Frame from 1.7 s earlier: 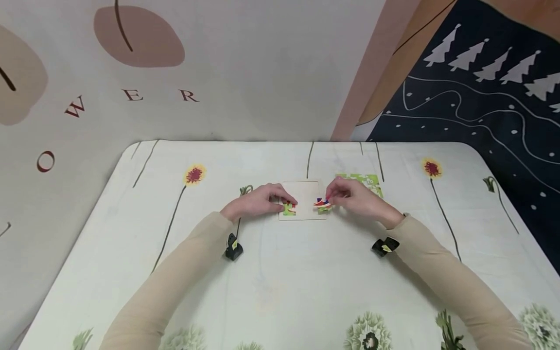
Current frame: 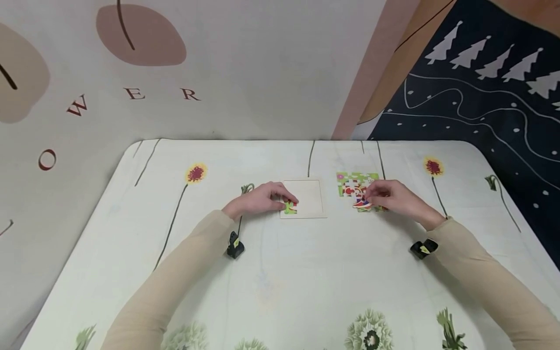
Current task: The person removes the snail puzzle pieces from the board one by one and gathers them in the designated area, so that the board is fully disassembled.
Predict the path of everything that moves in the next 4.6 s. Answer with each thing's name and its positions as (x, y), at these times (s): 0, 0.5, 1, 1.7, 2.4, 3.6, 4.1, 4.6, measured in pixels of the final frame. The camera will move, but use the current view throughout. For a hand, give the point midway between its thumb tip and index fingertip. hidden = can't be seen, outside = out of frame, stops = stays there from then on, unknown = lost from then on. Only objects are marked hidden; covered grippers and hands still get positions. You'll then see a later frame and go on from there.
left hand: (284, 205) (284, 206) (284, 205) (284, 205) (281, 198) (278, 194) stops
right hand: (359, 198) (360, 199) (360, 200) (360, 199) (338, 197) (295, 198) (289, 202) (288, 201)

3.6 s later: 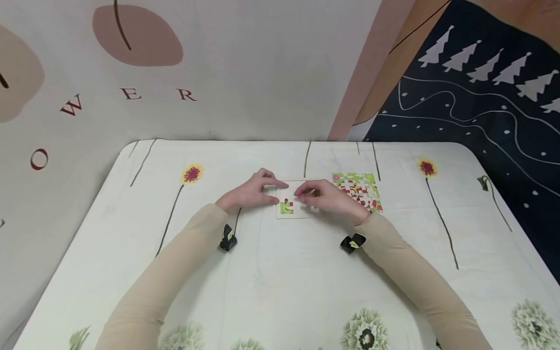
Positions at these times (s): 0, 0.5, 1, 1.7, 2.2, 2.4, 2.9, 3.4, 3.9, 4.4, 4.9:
green corner puzzle piece: (286, 208) (286, 208) (286, 208) (287, 207) (290, 207) (293, 207) (302, 205) (312, 202) (321, 204) (331, 203) (340, 204)
right hand: (291, 198) (285, 202) (284, 201) (284, 200) (284, 198) (287, 197) (297, 196) (308, 194) (317, 196) (329, 196) (337, 198)

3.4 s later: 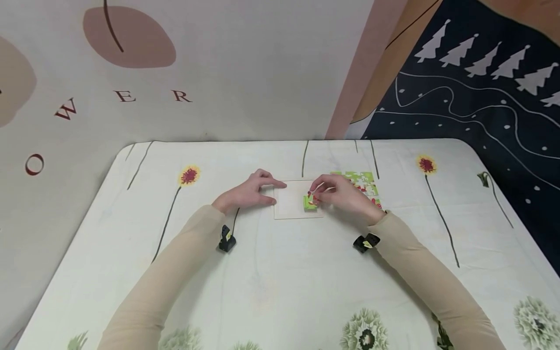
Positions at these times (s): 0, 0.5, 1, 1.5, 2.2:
green corner puzzle piece: (310, 202) (319, 203) (329, 202) (338, 204) (340, 205)
right hand: (305, 194) (315, 195) (327, 195) (335, 198) (337, 200)

